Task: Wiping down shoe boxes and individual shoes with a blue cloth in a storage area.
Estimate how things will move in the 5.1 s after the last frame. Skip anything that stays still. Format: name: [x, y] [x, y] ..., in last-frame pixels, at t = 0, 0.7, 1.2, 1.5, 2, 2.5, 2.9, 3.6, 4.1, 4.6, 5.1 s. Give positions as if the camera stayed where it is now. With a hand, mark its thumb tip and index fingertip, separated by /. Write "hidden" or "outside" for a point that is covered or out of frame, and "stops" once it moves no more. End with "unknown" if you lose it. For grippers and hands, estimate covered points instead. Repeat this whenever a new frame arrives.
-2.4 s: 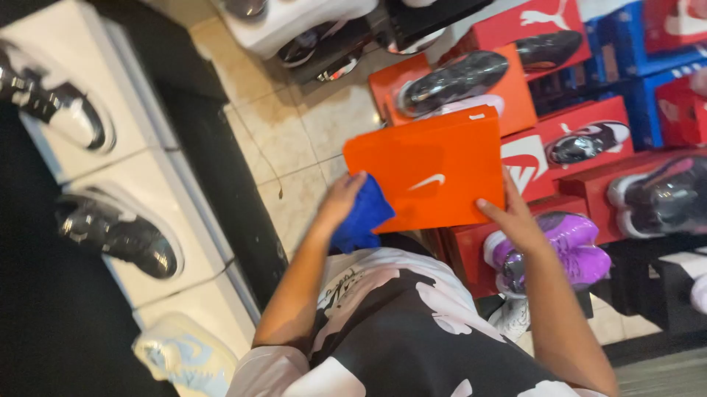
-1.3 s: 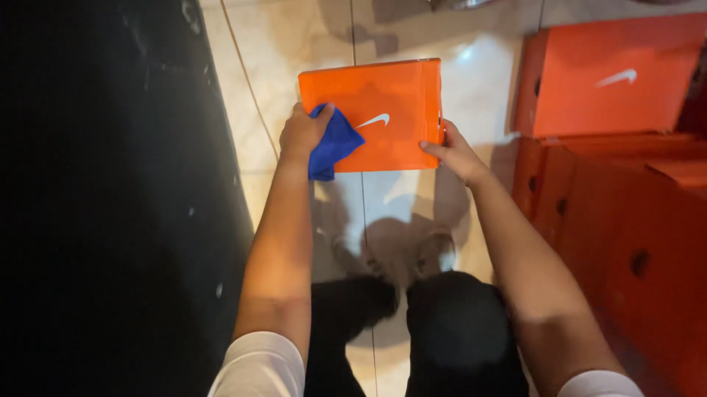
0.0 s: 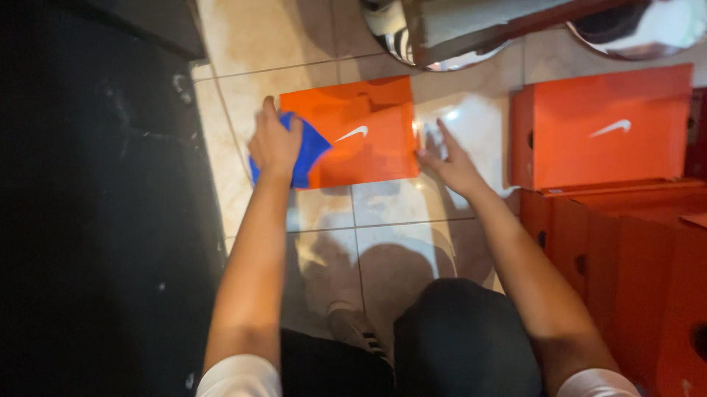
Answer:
blue cloth: [300, 149] [478, 198] [471, 168] [462, 163] [422, 167] [366, 270] [369, 285] [372, 250] [368, 253] [358, 265] [421, 234]
orange Nike shoe box: [608, 129] [566, 116] [538, 106] [545, 94] [524, 90] [459, 207] [444, 238] [422, 220] [415, 223] [421, 226] [418, 239]
left hand: [295, 118]/[270, 99] [510, 151]/[476, 141] [477, 126]/[464, 122] [485, 121]/[470, 121] [442, 117]/[437, 114] [393, 213]/[372, 193] [396, 238]/[383, 235] [375, 215]/[366, 218] [367, 219]/[358, 224] [367, 229]/[350, 234] [382, 206]/[370, 192]
right hand: [417, 151]/[438, 120] [533, 130]/[574, 107] [563, 83]/[585, 78] [592, 55]/[596, 71] [580, 57]/[601, 56] [504, 201]/[525, 178] [490, 232]/[507, 214] [464, 225]/[480, 207] [458, 223]/[472, 204] [466, 223]/[487, 207] [453, 231]/[467, 204]

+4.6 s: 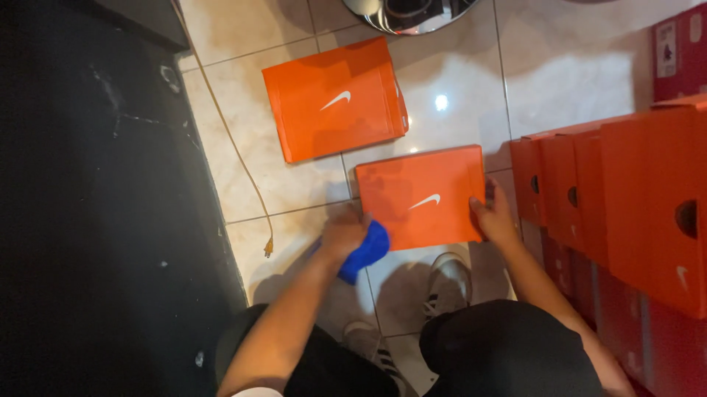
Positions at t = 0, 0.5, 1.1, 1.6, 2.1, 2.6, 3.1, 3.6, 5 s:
blue cloth: [366, 250] [425, 208] [424, 193] [378, 179] [366, 181] [392, 215] [405, 213] [414, 221] [488, 183]
orange Nike shoe box: [423, 200] [420, 206] [420, 206] [420, 206] [420, 206] [420, 206] [420, 206] [420, 206] [440, 180]
left hand: [369, 212]/[354, 220] [382, 185]/[368, 172] [365, 191]/[356, 171] [372, 201]/[354, 188] [366, 201]/[352, 191] [359, 189]/[350, 178] [356, 197]/[352, 177] [376, 206]/[353, 181] [410, 169]/[394, 147]
right hand: [470, 195]/[490, 177] [457, 199]/[467, 170] [419, 181]/[438, 159] [370, 174]/[384, 165] [368, 172]/[374, 170] [397, 235]/[374, 223] [404, 242]/[384, 225] [412, 242]/[394, 226] [484, 189]/[481, 188]

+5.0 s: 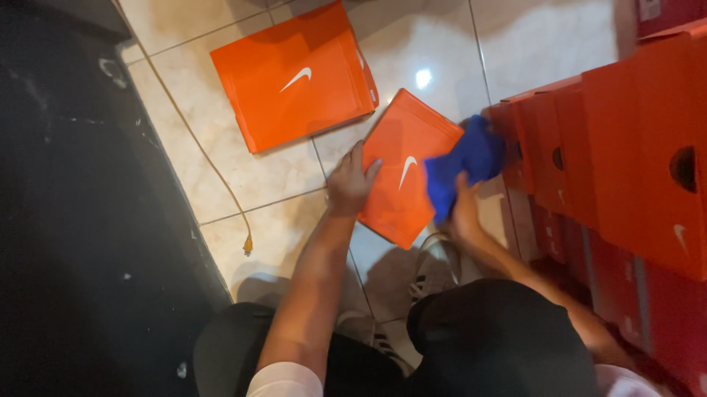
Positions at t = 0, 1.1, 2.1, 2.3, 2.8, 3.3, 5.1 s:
blue cloth: [464, 163] [419, 199] [328, 214] [341, 223] [323, 206] [336, 247] [434, 257]
orange Nike shoe box: [409, 169] [415, 175] [391, 183] [393, 190] [390, 193] [402, 190] [432, 224]
left hand: [382, 159]/[362, 138] [392, 157]/[385, 126] [327, 212]/[347, 231] [336, 222]/[336, 215] [331, 212]/[328, 203] [334, 240]/[345, 222] [439, 301]/[458, 280]
right hand: [461, 171]/[458, 170] [431, 228]/[425, 205] [416, 177]/[450, 139] [414, 178]/[451, 142] [413, 183]/[448, 150] [449, 181]/[478, 150] [508, 255]/[494, 222]

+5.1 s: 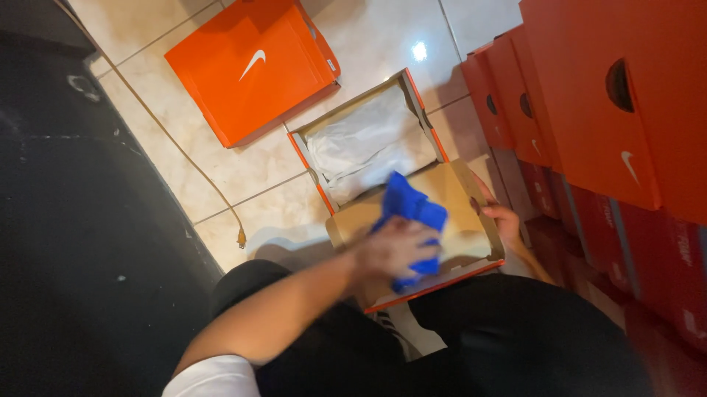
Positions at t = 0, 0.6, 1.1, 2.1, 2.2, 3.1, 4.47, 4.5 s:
blue cloth: [413, 224] [382, 235] [401, 234] [421, 192] [427, 191] [408, 236] [316, 220] [316, 220]
orange Nike shoe box: [392, 190] [389, 189] [386, 189] [388, 191] [390, 194] [390, 190] [348, 145] [348, 145]
left hand: [424, 266]/[439, 242] [412, 269]/[418, 245] [418, 278]/[434, 260] [452, 215]/[457, 190] [460, 213]/[462, 188] [429, 274]/[440, 244] [314, 176]/[308, 171] [314, 178]/[310, 171]
right hand: [479, 209]/[462, 177] [479, 218]/[466, 179] [481, 214]/[465, 179] [482, 209]/[466, 192] [485, 207]/[469, 195] [496, 209]/[479, 205] [402, 143]/[421, 128] [397, 146]/[415, 128]

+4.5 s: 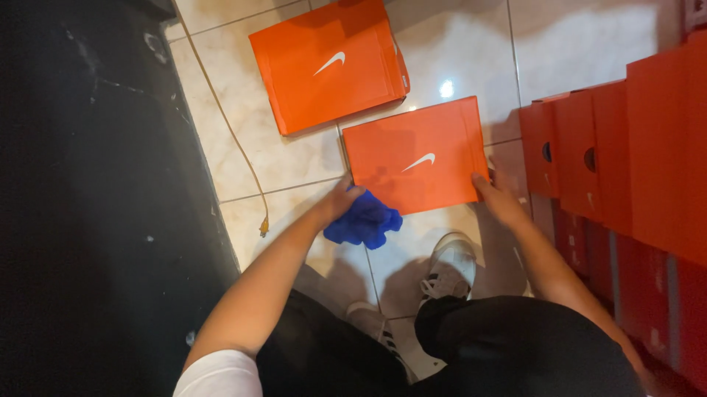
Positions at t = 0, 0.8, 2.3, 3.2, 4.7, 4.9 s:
blue cloth: [365, 221] [248, 143] [293, 159] [303, 157] [318, 165] [311, 188]
orange Nike shoe box: [416, 159] [303, 47] [283, 43] [293, 50] [320, 64] [323, 40]
left hand: [377, 181]/[370, 173] [249, 92]/[250, 87] [283, 131]/[274, 130] [287, 132]/[274, 150] [308, 150]/[287, 141] [305, 167]/[288, 167]
right hand: [466, 172]/[483, 160] [375, 88]/[391, 47] [340, 64]/[362, 49] [371, 108]/[378, 94] [378, 132]/[387, 110] [390, 155]/[405, 131]

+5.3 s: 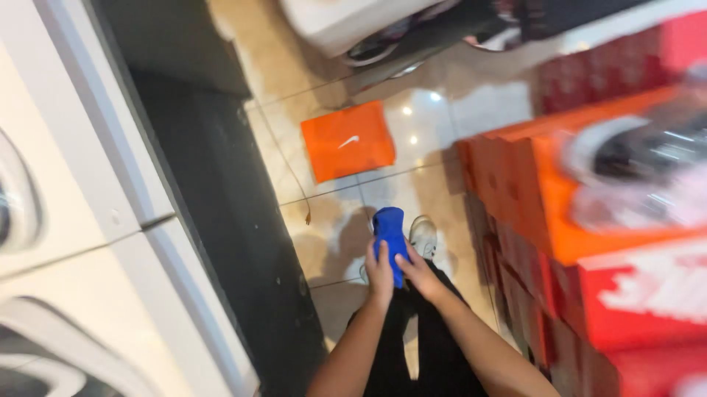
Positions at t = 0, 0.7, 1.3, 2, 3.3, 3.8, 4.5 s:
blue cloth: [389, 237] outside outside outside hidden hidden hidden
left hand: [383, 242]/[377, 237] outside outside/[697, 194] outside unknown
right hand: [393, 249]/[398, 230] outside unknown

